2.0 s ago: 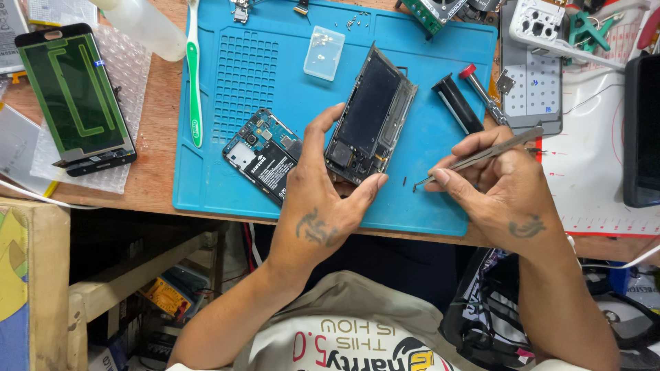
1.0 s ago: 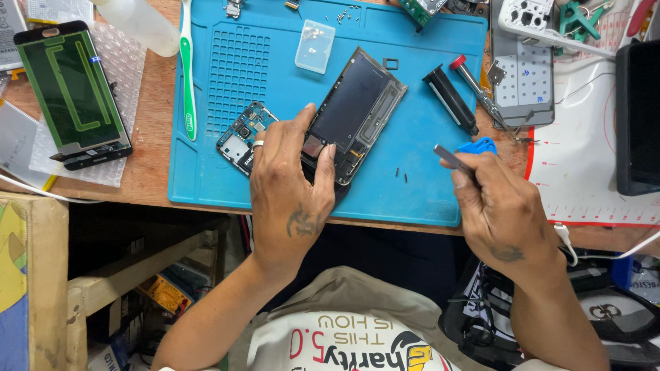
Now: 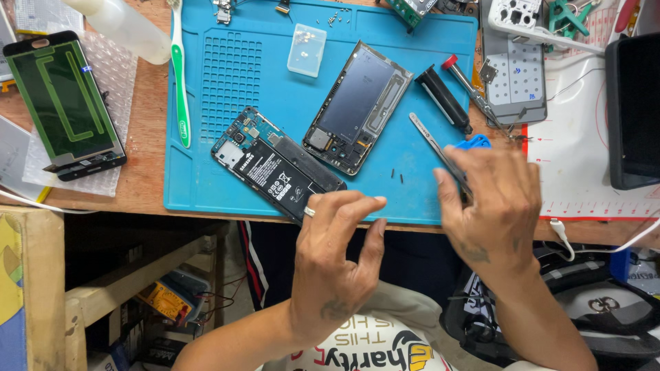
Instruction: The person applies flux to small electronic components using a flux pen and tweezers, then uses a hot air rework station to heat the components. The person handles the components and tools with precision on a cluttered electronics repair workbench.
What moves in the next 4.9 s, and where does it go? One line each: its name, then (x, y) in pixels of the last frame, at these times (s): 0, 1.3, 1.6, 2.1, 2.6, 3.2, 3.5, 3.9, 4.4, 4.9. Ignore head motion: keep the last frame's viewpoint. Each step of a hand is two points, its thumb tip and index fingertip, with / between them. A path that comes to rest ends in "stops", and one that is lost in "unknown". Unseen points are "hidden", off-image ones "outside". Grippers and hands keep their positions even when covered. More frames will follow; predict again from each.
tiny dark phone component: (401, 178) (429, 210) (427, 210) (422, 209) (418, 211) (411, 210) stops
left hand: (382, 221)/(379, 200) (426, 220)/(418, 201) (420, 217)/(424, 205) (422, 210)/(415, 209) (420, 213)/(415, 222) (409, 210)/(408, 217) stops
right hand: (438, 173)/(450, 152) (447, 207)/(428, 211) (444, 210)/(430, 216) (456, 206)/(441, 207) (433, 208)/(427, 205) (425, 209)/(417, 206) (426, 208)/(418, 205) (426, 208)/(419, 206) (425, 209)/(418, 206) (421, 213)/(415, 206)

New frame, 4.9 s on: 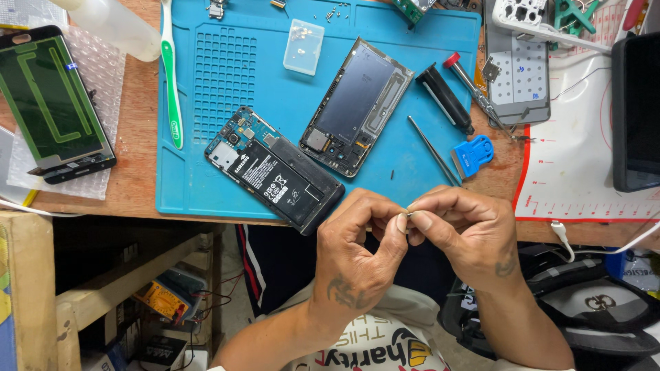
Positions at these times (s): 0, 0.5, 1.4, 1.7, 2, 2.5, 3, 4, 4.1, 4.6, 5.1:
left hand: (406, 218)/(404, 223) (411, 214)/(406, 219) (403, 215)/(403, 212) (404, 215)/(404, 212) (400, 210)/(400, 211) (400, 210)/(398, 210) (400, 210)/(398, 211) (398, 217)/(403, 220) (399, 222)/(403, 219) (403, 221)/(398, 213) (403, 217)/(399, 207)

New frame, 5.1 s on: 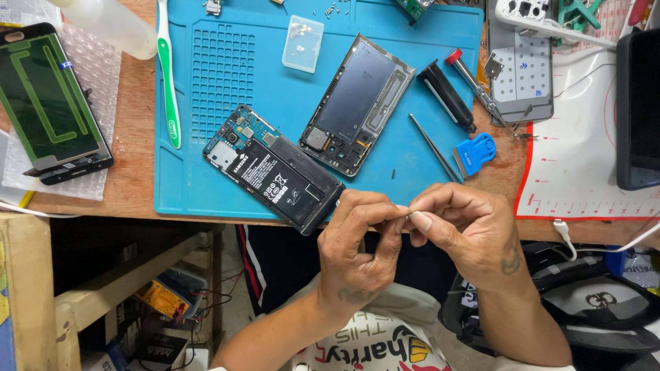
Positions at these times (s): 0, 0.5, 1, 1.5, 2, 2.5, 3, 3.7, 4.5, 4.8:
black RELIFE syringe tube: (448, 96) (448, 96) (448, 96) (448, 96) (444, 95) (451, 198) (379, 177) (384, 168) (398, 177) (399, 176)
left hand: (405, 216)/(402, 206) (403, 214)/(399, 205) (402, 213)/(397, 205) (407, 220)/(404, 211) (413, 223)/(405, 218) (439, 227)/(442, 218) (388, 200)/(386, 190) (403, 190)/(398, 183) (406, 207)/(410, 196) (404, 215)/(410, 199)
right hand: (422, 217)/(414, 215) (422, 214)/(413, 211) (423, 214)/(412, 207) (419, 220)/(413, 220) (451, 126)/(467, 94) (453, 205)/(487, 139) (433, 159)/(443, 151) (416, 213)/(427, 198) (418, 211)/(436, 201) (418, 210)/(437, 199)

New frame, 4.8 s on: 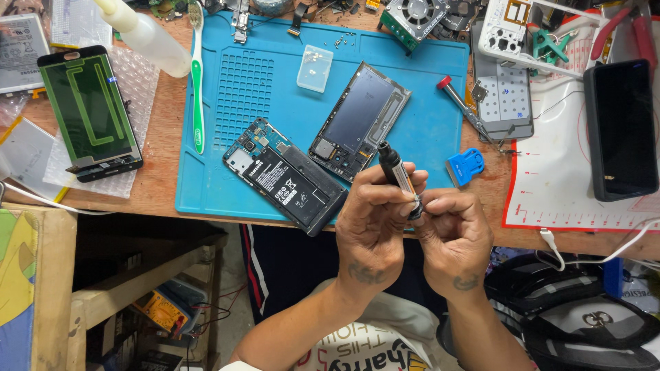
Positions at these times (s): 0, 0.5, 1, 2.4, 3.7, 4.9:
black RELIFE syringe tube: (399, 177) (401, 178) (389, 178) (463, 193) (467, 216) (489, 211)
left hand: (404, 217)/(409, 199) (410, 213)/(411, 199) (396, 213)/(401, 199) (409, 220)/(405, 210) (397, 210)/(411, 206) (402, 214)/(405, 216)
right hand: (416, 216)/(433, 206) (419, 217)/(436, 208) (458, 194)/(467, 188) (448, 221)/(430, 198) (426, 216)/(421, 219) (502, 217)/(493, 200)

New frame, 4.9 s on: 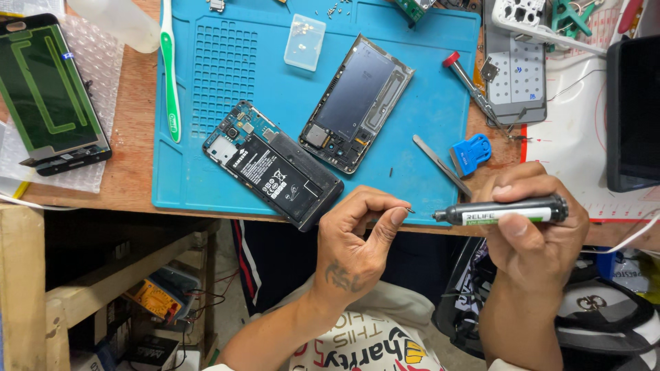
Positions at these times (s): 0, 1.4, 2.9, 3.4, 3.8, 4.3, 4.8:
black RELIFE syringe tube: (502, 212) (482, 206) stops
right hand: (514, 216)/(504, 197) (483, 200)/(483, 192) stops

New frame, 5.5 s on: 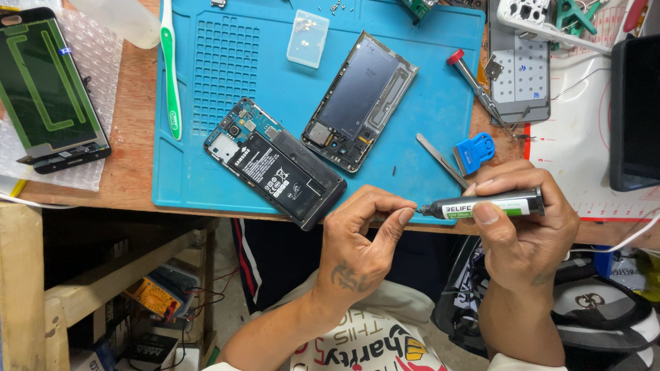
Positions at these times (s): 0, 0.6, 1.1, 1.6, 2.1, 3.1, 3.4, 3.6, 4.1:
black RELIFE syringe tube: (485, 205) (485, 204) (505, 202) (485, 200) (480, 202) (480, 203) (480, 203) (480, 202) (489, 205)
right hand: (481, 202)/(485, 193) (481, 198)/(486, 192) (508, 197)/(508, 190) (485, 194)/(487, 188) (478, 198)/(482, 192) (478, 201)/(483, 192) (477, 199)/(482, 193) (477, 199)/(484, 190) (486, 201)/(492, 188)

